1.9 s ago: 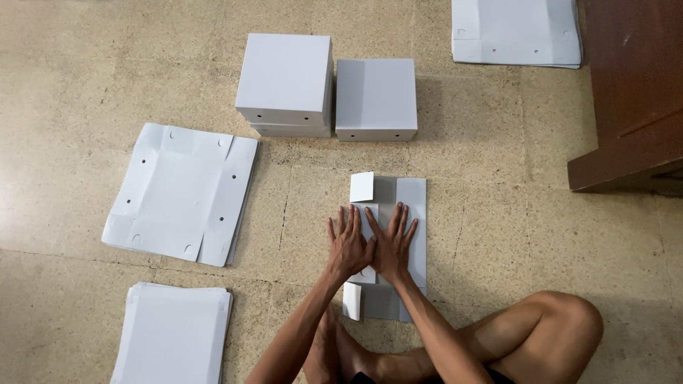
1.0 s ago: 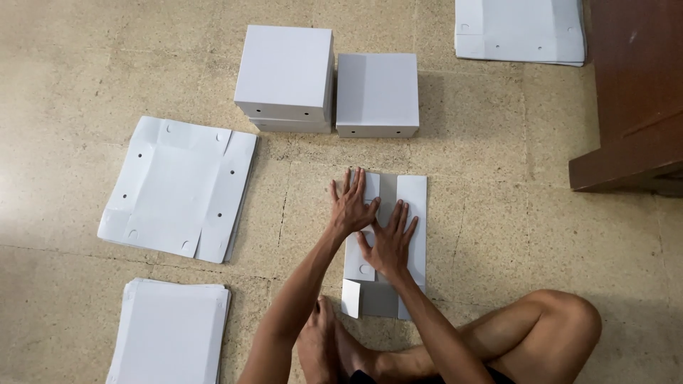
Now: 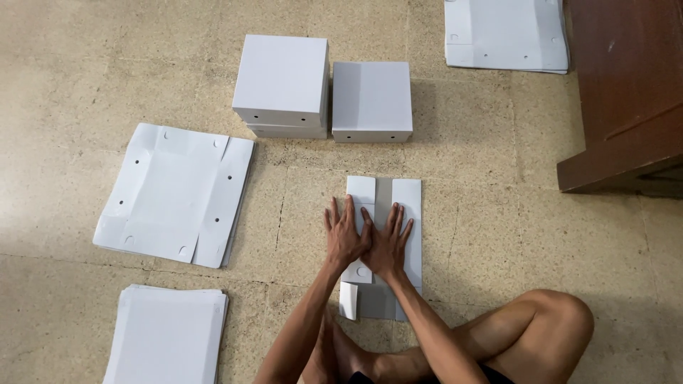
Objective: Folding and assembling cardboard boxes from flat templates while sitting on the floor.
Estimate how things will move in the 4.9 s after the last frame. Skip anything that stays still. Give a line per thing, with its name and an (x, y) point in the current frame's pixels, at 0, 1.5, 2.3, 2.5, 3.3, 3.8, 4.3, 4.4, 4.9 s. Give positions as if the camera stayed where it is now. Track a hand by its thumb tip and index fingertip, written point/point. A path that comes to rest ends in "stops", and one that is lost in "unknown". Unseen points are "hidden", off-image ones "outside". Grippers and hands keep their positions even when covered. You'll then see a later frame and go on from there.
left hand: (369, 222)/(348, 197) (364, 214)/(362, 192) (357, 197)/(361, 166) (360, 191)/(365, 171) (351, 216)/(351, 195) (352, 212)/(352, 189) (353, 217)/(352, 195) (352, 222)/(352, 198) (348, 227)/(354, 198)
right hand: (361, 246)/(364, 209) (407, 222)/(415, 192) (417, 205)/(423, 197) (417, 204)/(425, 196) (421, 214)/(425, 196) (421, 220)/(415, 189) (418, 216)/(411, 197) (418, 218)/(410, 199) (422, 225)/(409, 196)

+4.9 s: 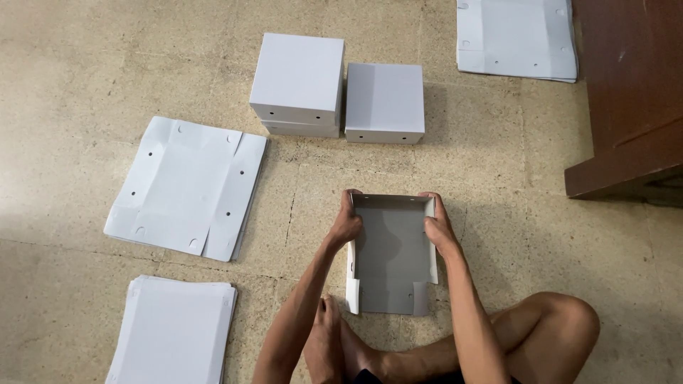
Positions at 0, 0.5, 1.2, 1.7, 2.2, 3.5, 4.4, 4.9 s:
left hand: (356, 224)/(362, 196) (356, 223)/(361, 197) (356, 222)/(361, 196) (356, 222)/(360, 196) (357, 222)/(362, 195) (358, 212)/(355, 185) (432, 220)/(425, 213) (434, 222)/(425, 215)
right hand: (429, 224)/(417, 195) (430, 225)/(418, 200) (430, 225)/(418, 202) (429, 224)/(417, 200) (428, 224)/(417, 199) (430, 223)/(419, 198) (435, 197)/(418, 192) (434, 202)/(425, 193)

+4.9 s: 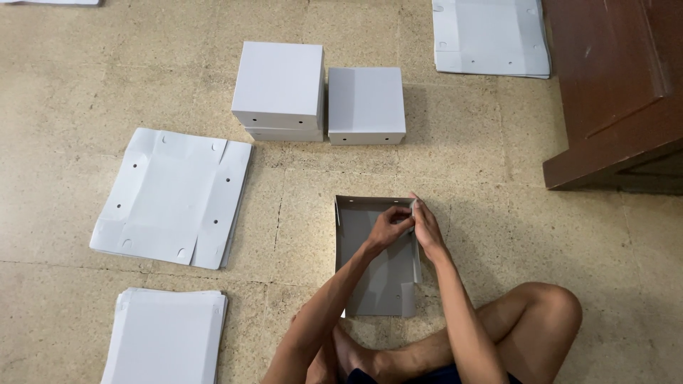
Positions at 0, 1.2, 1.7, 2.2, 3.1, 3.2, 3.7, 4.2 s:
right hand: (418, 200)/(409, 191) (428, 206)/(420, 217) (425, 207)/(419, 217) (427, 208)/(421, 217) (426, 206)/(418, 217) stops

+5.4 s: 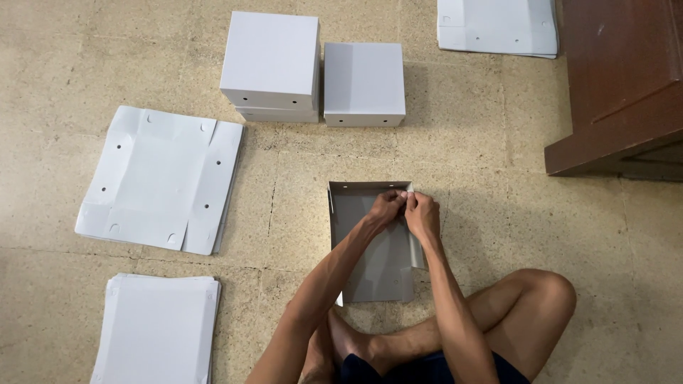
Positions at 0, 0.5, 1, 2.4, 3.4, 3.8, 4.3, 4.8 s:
white cardboard box template with gray interior: (372, 243) (372, 244) (373, 242) (374, 243) (373, 239) (372, 227) (380, 188) (379, 223)
left hand: (406, 192)/(409, 198) (402, 195)/(403, 200) (402, 197)/(402, 202) (402, 198)/(403, 203) (406, 205)/(411, 213) (413, 205)/(413, 208) (408, 224)/(404, 227) (363, 274)/(354, 275)
right hand: (413, 195)/(410, 210) (410, 193)/(408, 211) (411, 193)/(409, 208) (411, 192)/(409, 206) (420, 194)/(415, 192) (426, 189)/(422, 190) (417, 235)/(418, 237) (406, 275)/(412, 265)

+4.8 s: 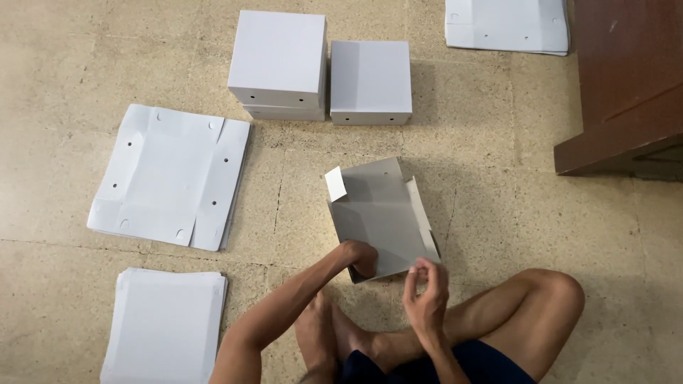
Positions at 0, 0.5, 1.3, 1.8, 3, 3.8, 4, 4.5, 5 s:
white cardboard box template with gray interior: (382, 221) (375, 223) (369, 234) (368, 232) stops
left hand: (366, 271)/(357, 272) (350, 242)/(339, 237) (324, 278)/(318, 288) (324, 277)/(316, 285) (326, 272)/(315, 284) (319, 271)/(316, 283) stops
right hand: (408, 272)/(414, 262) (426, 255)/(424, 245) (412, 275)/(412, 286) (412, 269)/(410, 281) (412, 264)/(408, 261) stops

